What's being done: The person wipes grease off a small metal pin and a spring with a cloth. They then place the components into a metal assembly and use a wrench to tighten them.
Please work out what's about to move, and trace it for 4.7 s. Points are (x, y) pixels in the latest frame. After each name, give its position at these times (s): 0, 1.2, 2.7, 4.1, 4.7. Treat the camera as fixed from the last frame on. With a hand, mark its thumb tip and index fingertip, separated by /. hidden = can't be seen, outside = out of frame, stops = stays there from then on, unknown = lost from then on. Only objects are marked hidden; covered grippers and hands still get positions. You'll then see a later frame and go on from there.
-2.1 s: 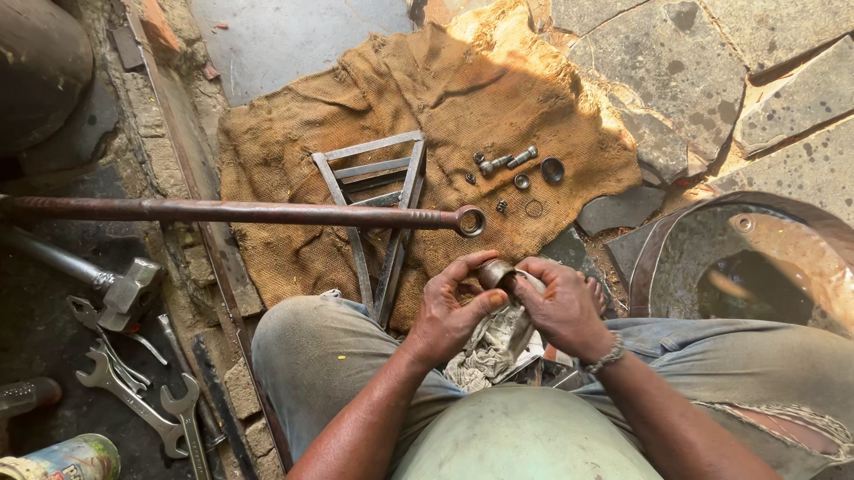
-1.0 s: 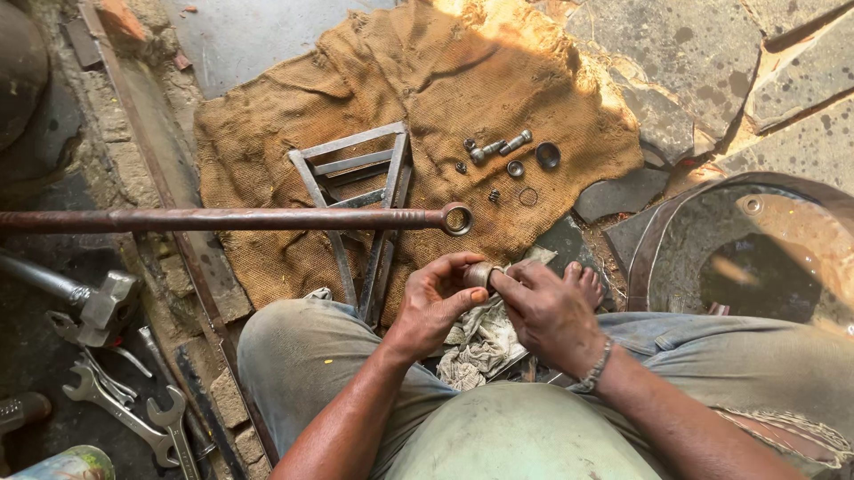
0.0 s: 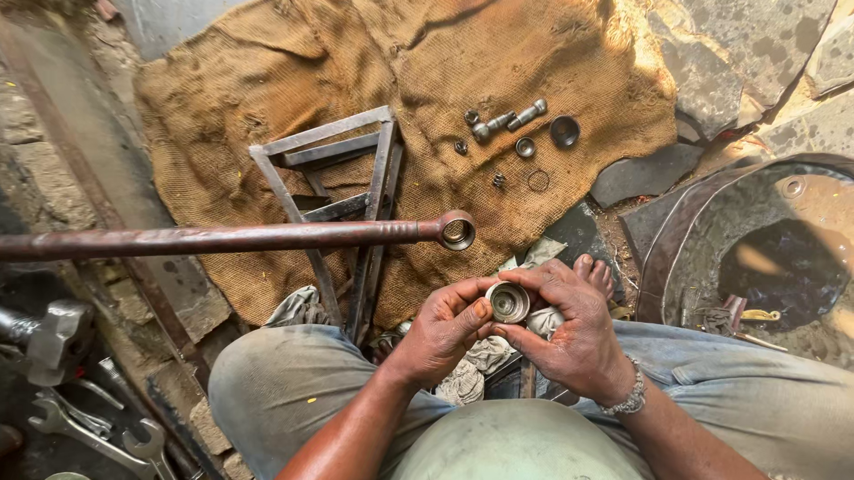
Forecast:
cup-shaped metal bushing: (507, 303) (501, 302) (524, 172) (546, 257) (546, 257)
small metal coil spring: (498, 180) (498, 180) hidden hidden (521, 313)
small off-white wiping cloth: (543, 320) (546, 320) hidden hidden (556, 391)
left hand: (483, 304)/(510, 282) (492, 317)/(511, 288) (505, 359)/(491, 319) (535, 377)/(542, 364) (517, 343)/(524, 336)
right hand: (503, 332)/(507, 278) (508, 336)/(501, 282) (515, 198)/(510, 190) (549, 393)/(527, 361) (554, 393)/(555, 372)

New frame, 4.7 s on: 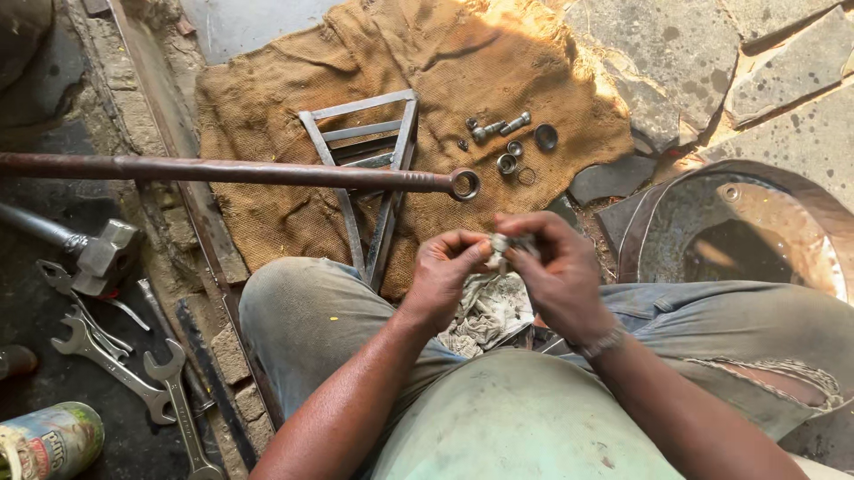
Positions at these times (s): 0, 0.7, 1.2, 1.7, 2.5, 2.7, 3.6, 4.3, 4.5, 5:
small metal coil spring: (490, 247) (496, 256) (500, 262) (499, 264) (499, 266) (498, 264) (501, 266) (481, 244) (486, 251) (490, 252)
small off-white wiping cloth: (510, 249) (505, 261) (511, 268) (502, 250) (505, 267) (509, 269) (508, 271) (500, 265) (505, 267) (501, 252)
left hand: (485, 247)/(491, 246) (490, 261)/(488, 260) (504, 276)/(499, 253) (506, 268)/(489, 271) (500, 269)/(490, 280) (496, 275)/(479, 263) (494, 261)/(486, 273) (481, 247)/(485, 240) (485, 254)/(489, 247) (483, 250)/(487, 247)
right hand: (508, 252)/(509, 233) (495, 272)/(495, 244) (500, 278)/(510, 268) (501, 279)/(501, 268) (501, 273)/(507, 268) (502, 276)/(509, 270) (498, 278)/(510, 279) (510, 273)/(502, 259) (514, 249)/(504, 259) (507, 263)/(505, 254)

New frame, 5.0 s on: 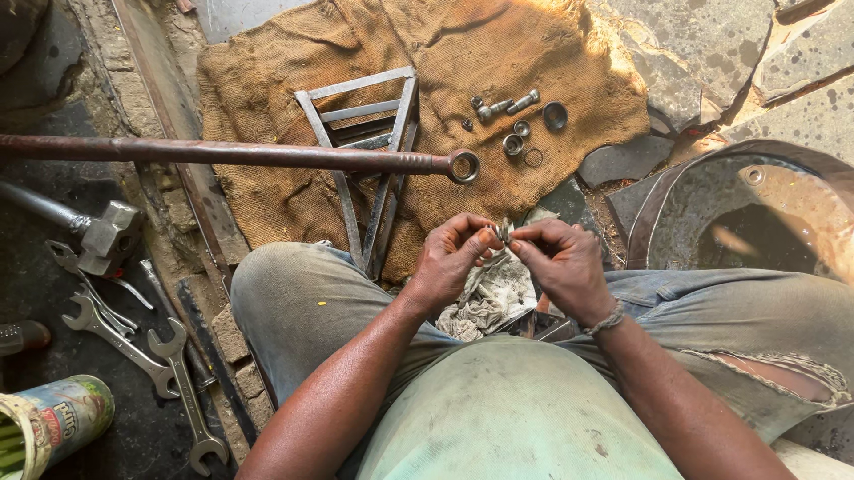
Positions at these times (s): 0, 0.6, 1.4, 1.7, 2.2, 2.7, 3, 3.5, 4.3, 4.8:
small metal coil spring: (498, 235) (491, 225) (481, 211) (490, 221) (499, 235) (503, 238) (500, 236) (502, 242) stops
small off-white wiping cloth: (508, 235) (539, 230) (512, 223) (523, 219) (522, 256) (524, 258) (510, 262) (513, 261) stops
left hand: (490, 233)/(495, 229) (509, 262)/(510, 271) (462, 208)/(477, 216) (476, 218)/(487, 228) (494, 242)/(499, 232) (499, 246)/(504, 233) (494, 244)/(497, 228) (498, 255)/(502, 233) (497, 250)/(500, 231) (499, 257)/(503, 238)
right hand: (515, 246)/(513, 237) (559, 209)/(550, 197) (514, 237)/(515, 216) (539, 227)/(535, 208) (514, 237)/(516, 227) (521, 239)/(522, 227) (518, 243)/(512, 234) (523, 244)/(515, 238) (513, 255)/(512, 238) (518, 252)/(517, 242)

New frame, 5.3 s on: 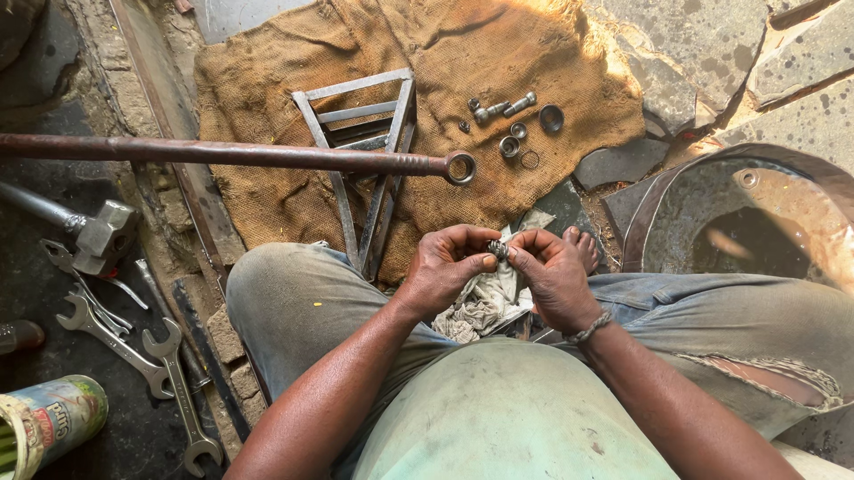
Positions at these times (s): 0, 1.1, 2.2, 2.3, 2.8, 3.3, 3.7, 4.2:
left hand: (491, 260)/(497, 239) (486, 249)/(483, 254) (488, 250)/(492, 234) (492, 252)/(498, 239) (501, 269)/(505, 251) (501, 251)/(502, 259) (501, 269)/(514, 245) (504, 270)/(510, 258)
right hand: (512, 251)/(506, 246) (507, 254)/(504, 235) (509, 260)/(504, 235) (508, 263)/(507, 236) (515, 263)/(513, 253) (515, 256)/(511, 250) (516, 259)/(512, 252) (510, 263)/(509, 263)

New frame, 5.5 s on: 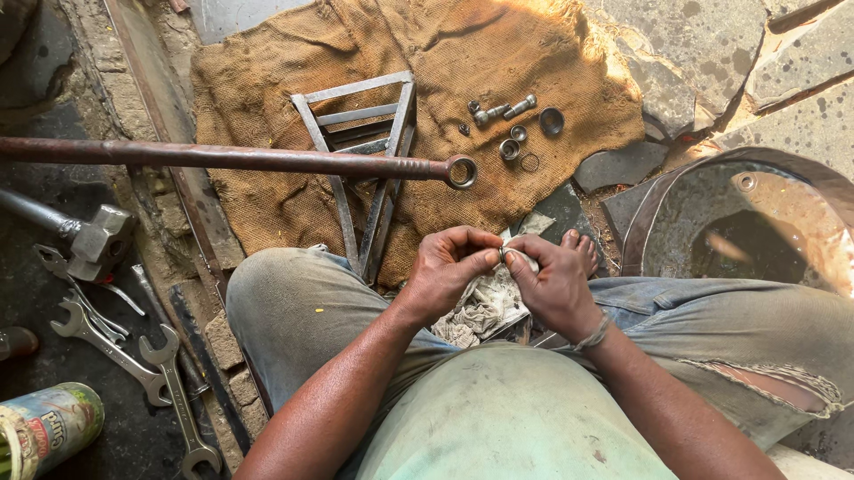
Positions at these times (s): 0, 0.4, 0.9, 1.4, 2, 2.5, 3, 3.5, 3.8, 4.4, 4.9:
small metal coil spring: (502, 255) (494, 251) (483, 237) (493, 244) (498, 250) (498, 247) (496, 263) (476, 264) (480, 251) (493, 249) (482, 259)
small off-white wiping cloth: (516, 260) (510, 254) (514, 244) (530, 249) (515, 242) (524, 244) (514, 258) (498, 263) (518, 242) (514, 251) (505, 261)
left hand: (496, 256)/(501, 243) (493, 258)/(492, 234) (487, 250)/(486, 227) (496, 259)/(495, 239) (503, 264)/(503, 242) (502, 261)/(500, 240) (503, 271)/(498, 252) (489, 270)/(487, 254) (486, 261)/(480, 246) (501, 261)/(495, 241) (493, 270)/(489, 255)
right hand: (508, 255)/(506, 251) (502, 263)/(501, 251) (524, 244)/(516, 239) (511, 256)/(507, 247) (516, 253)/(513, 238) (514, 253)/(510, 241) (516, 258)/(508, 250) (502, 264)/(491, 256) (525, 248)/(521, 238) (516, 255)/(506, 246) (513, 262)/(494, 260)

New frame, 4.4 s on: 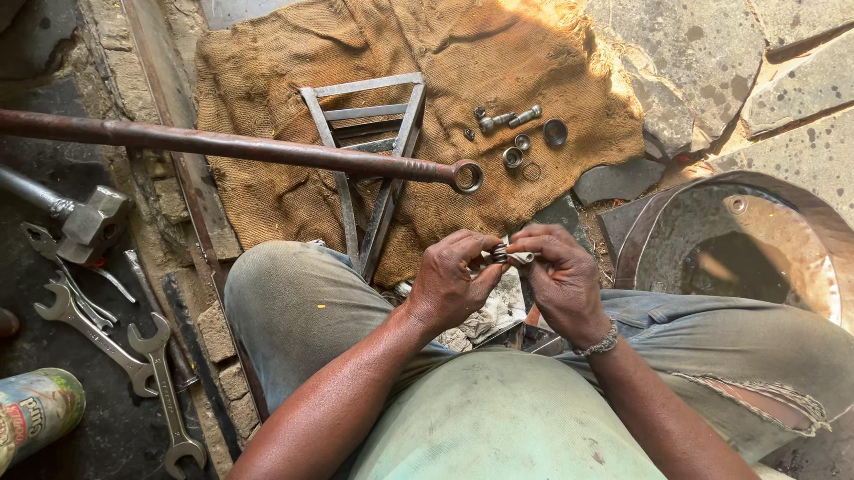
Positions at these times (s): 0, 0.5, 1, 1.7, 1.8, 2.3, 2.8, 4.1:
small metal coil spring: (498, 253) (486, 263) (490, 253) (480, 261) (495, 249) (492, 253) (498, 247) (496, 241)
small off-white wiping cloth: (519, 256) (508, 266) (512, 257) (508, 256) (527, 239) (503, 235) (514, 249) (522, 242)
left hand: (505, 266)/(500, 245) (497, 275)/(493, 259) (493, 264)/(489, 248) (496, 269)/(494, 250) (494, 261)/(499, 240) (506, 268)/(502, 256) (500, 262)/(501, 238) (486, 237)/(497, 238)
right hand: (520, 260)/(512, 251) (517, 268)/(499, 265) (514, 256)/(506, 254) (512, 261)/(501, 255) (534, 243)/(528, 233) (508, 248)/(507, 244) (518, 258)/(517, 249) (526, 245)/(523, 234)

